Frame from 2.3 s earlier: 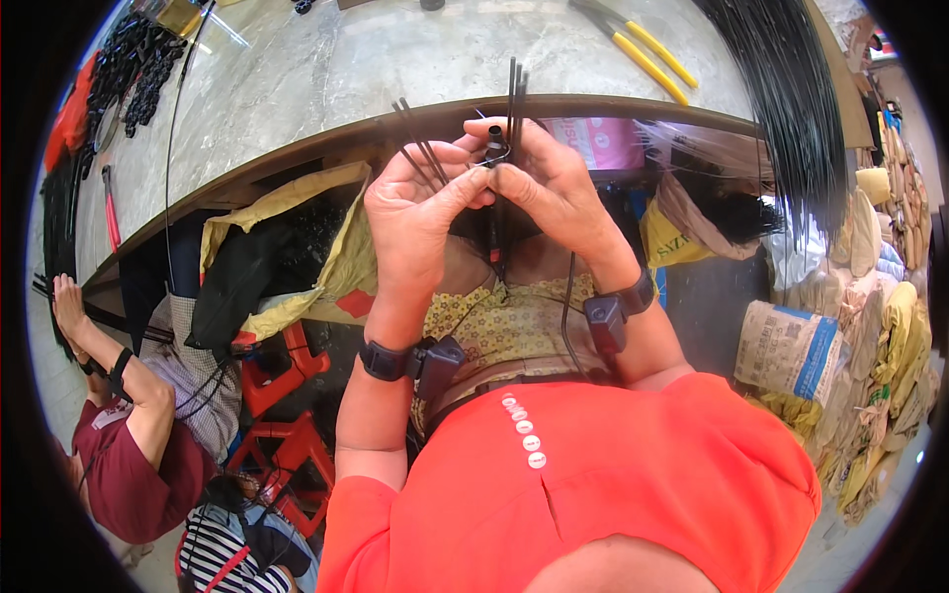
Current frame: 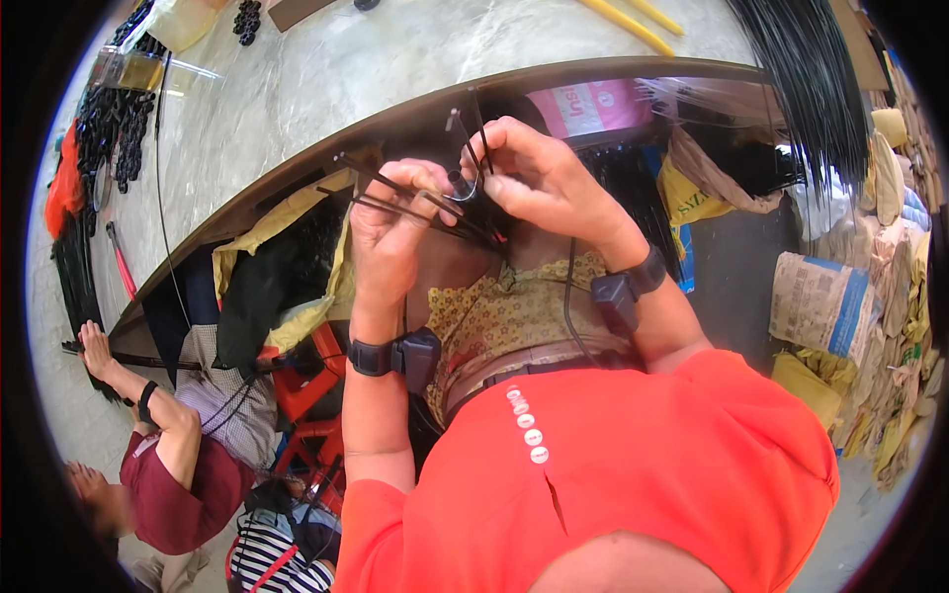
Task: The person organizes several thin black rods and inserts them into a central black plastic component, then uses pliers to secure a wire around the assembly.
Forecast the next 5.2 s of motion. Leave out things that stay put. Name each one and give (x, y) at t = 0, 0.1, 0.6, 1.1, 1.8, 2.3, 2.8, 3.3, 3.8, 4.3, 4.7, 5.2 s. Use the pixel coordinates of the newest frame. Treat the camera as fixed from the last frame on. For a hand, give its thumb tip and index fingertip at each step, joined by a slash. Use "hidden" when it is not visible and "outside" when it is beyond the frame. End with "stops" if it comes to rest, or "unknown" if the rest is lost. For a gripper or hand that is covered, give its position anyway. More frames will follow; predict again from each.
bundle of black umbrella ribs with shaft and wire: (463, 205) (463, 207) (469, 199) (477, 195) (500, 125) (434, 77) (456, 66) (505, 78) (489, 94) (485, 92) (486, 98) (481, 104)
left hand: (437, 193)/(434, 188) (440, 187)/(439, 180) (449, 170)/(445, 161) (456, 164)/(453, 159) (485, 45)/(490, 43) (331, 25)/(333, 23) (305, 130)/(377, 16) (443, 47)/(455, 18) (447, 53)/(445, 32) (448, 45)/(428, 28) (406, 47)/(403, 27) (401, 36)/(396, 18)
right hand: (487, 194)/(474, 162) (486, 200)/(473, 160) (464, 193)/(476, 152) (474, 183)/(477, 148) (516, 32)/(496, 21) outside outside outside (488, 20)/(482, 0) (494, 10)/outside (473, 35)/(449, 9) (500, 29)/outside

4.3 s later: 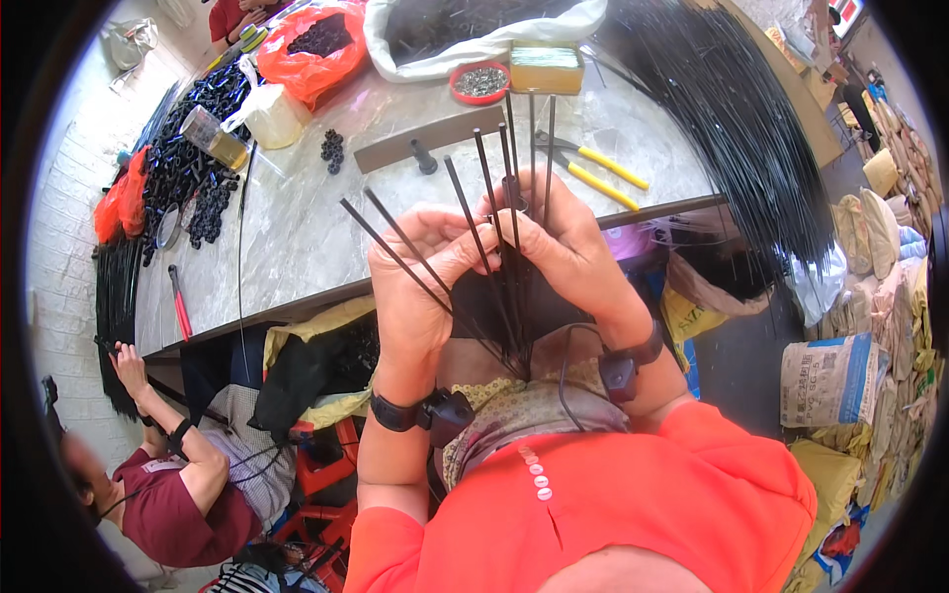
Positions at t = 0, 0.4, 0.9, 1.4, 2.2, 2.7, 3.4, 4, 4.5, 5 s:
bundle of black umbrella ribs with shaft and wire: (504, 259) (504, 264) (502, 267) (497, 271) (481, 318) (484, 321) (484, 313) (483, 320) (489, 305) (532, 274)
left hand: (486, 233)/(476, 219) (466, 233)/(464, 220) (464, 228)/(460, 213) (455, 243)/(448, 223) (437, 281)/(440, 267) (445, 306)/(440, 287) (432, 283)/(440, 277) (433, 295)/(437, 279) (453, 269)/(458, 255) (502, 237)/(500, 230)
right hand: (509, 214)/(499, 194) (499, 230)/(487, 208) (512, 229)/(485, 196) (503, 236)/(493, 190) (484, 310)/(483, 262) (496, 304)/(491, 273) (490, 277)/(486, 276) (483, 286)/(480, 284) (494, 306)/(510, 249) (532, 269)/(533, 211)

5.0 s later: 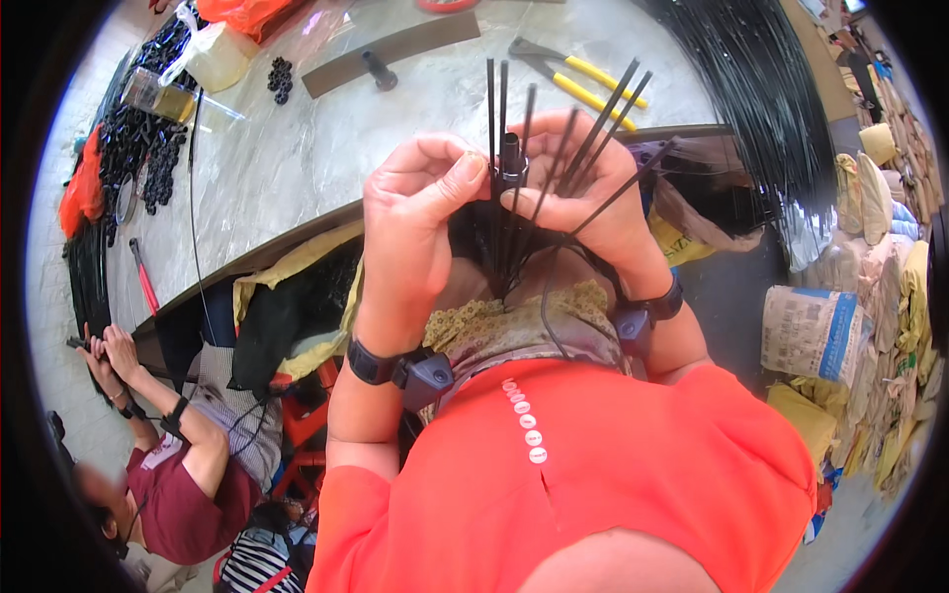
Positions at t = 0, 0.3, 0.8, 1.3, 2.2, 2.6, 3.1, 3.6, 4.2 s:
bundle of black umbrella ribs with shaft and wire: (513, 205) (554, 192) (491, 200) (498, 195) (490, 201) (486, 209) stops
left hand: (475, 160)/(472, 151) (507, 157)/(502, 144) (410, 127)/(415, 120) (456, 146)/(451, 144) (446, 179)/(431, 155) (454, 189)/(452, 171) (447, 187)/(444, 179) (463, 183)/(461, 165) (456, 200)/(449, 180)
right hand: (512, 199)/(514, 128) (551, 190)/(522, 115) (480, 125)/(453, 84) (502, 153)/(480, 123) (504, 153)/(491, 141) (499, 162)/(487, 150) (493, 166)/(481, 159) (498, 154)/(482, 146) (491, 152)/(462, 171)

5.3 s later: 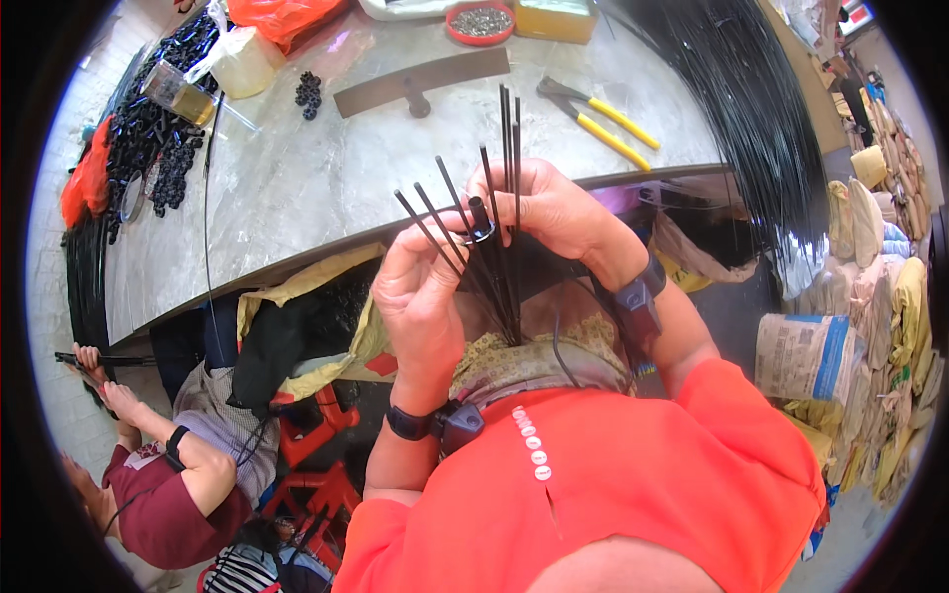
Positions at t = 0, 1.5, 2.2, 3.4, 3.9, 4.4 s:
bundle of black umbrella ribs with shaft and wire: (491, 252) (519, 249) (544, 243) (539, 254) stops
black plastic umbrella top cap: (415, 99) (480, 100) (560, 152) (543, 194) stops
left hand: (455, 244)/(452, 231) (498, 243)/(499, 236) (524, 233)/(526, 217) (528, 235)/(523, 219) (519, 242)/(512, 226) (516, 238)/(509, 224)
right hand: (485, 203)/(474, 206) (514, 83)/(472, 72) (574, 135)/(542, 131) (550, 187)/(538, 158) (549, 188)/(527, 158) (543, 151)/(523, 156)

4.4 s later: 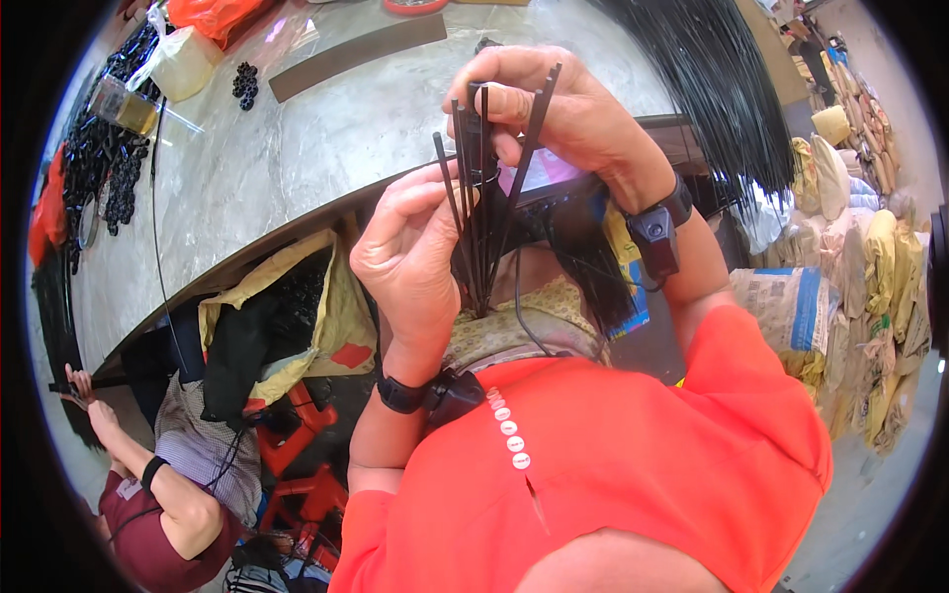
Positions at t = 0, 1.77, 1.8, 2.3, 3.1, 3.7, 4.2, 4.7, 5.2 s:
bundle of black umbrella ribs with shaft and wire: (483, 208) (474, 209) (474, 209) (475, 209) (420, 231) (410, 239) (433, 219) (450, 222) (447, 219)
black plastic umbrella top cap: (479, 133) (460, 135) (457, 134) (451, 134) (360, 174) (351, 178) (396, 152) (421, 148) (415, 147)
left hand: (456, 198)/(448, 182) (446, 194)/(432, 182) (438, 193)/(424, 182) (434, 187)/(416, 179) (368, 223)/(354, 214) (363, 225)/(351, 231) (392, 205)/(379, 204) (410, 202)/(394, 203) (407, 198)/(392, 199)
right hand: (474, 98)/(455, 108) (465, 108)/(434, 107) (455, 108)/(428, 103) (467, 96)/(439, 114) (419, 185)/(413, 169) (400, 205)/(390, 173) (417, 135)/(405, 116) (418, 122)/(387, 113) (416, 119)/(387, 120)

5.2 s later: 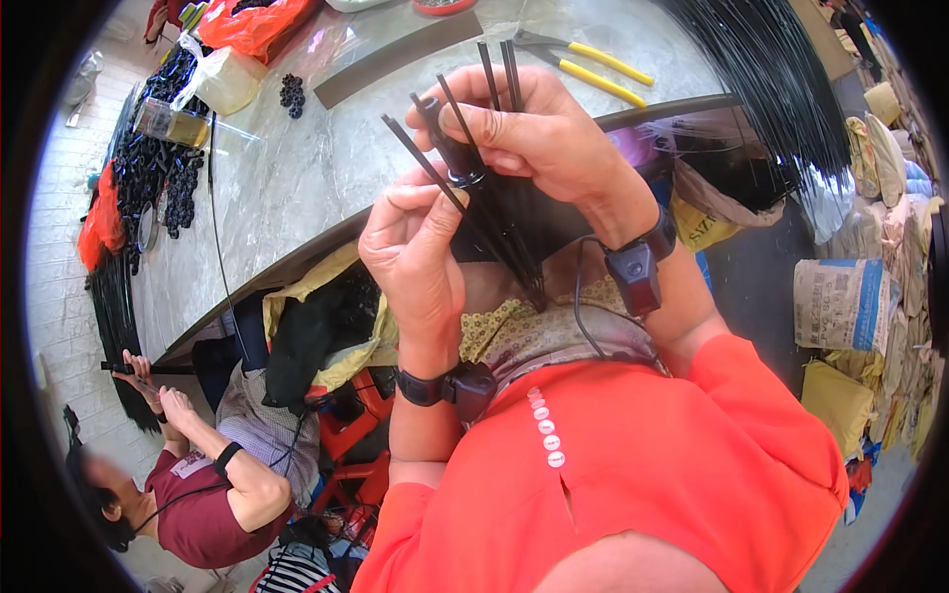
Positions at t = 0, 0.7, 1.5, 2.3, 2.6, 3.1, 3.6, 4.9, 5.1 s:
bundle of black umbrella ribs with shaft and wire: (491, 212) (482, 215) (513, 214) (544, 195) (544, 194) (542, 196) (536, 199) (548, 203) (555, 203)
black plastic umbrella top cap: (452, 144) (439, 141) (461, 130) (516, 102) (516, 101) (511, 100) (508, 103) (519, 106) (530, 109)
left hand: (452, 194)/(437, 195) (444, 197)/(429, 192) (467, 180)/(457, 173) (509, 155)/(497, 139) (516, 158)/(503, 139) (507, 154)/(491, 131) (504, 158)/(493, 140) (518, 158)/(502, 143) (529, 162)/(512, 149)
right hand: (448, 118)/(423, 120) (460, 184)/(475, 138) (494, 174)/(510, 144) (536, 158)/(535, 116) (536, 155)/(533, 113) (533, 155)/(530, 113) (528, 157)/(525, 114) (547, 81)/(523, 63) (543, 89)/(519, 76)

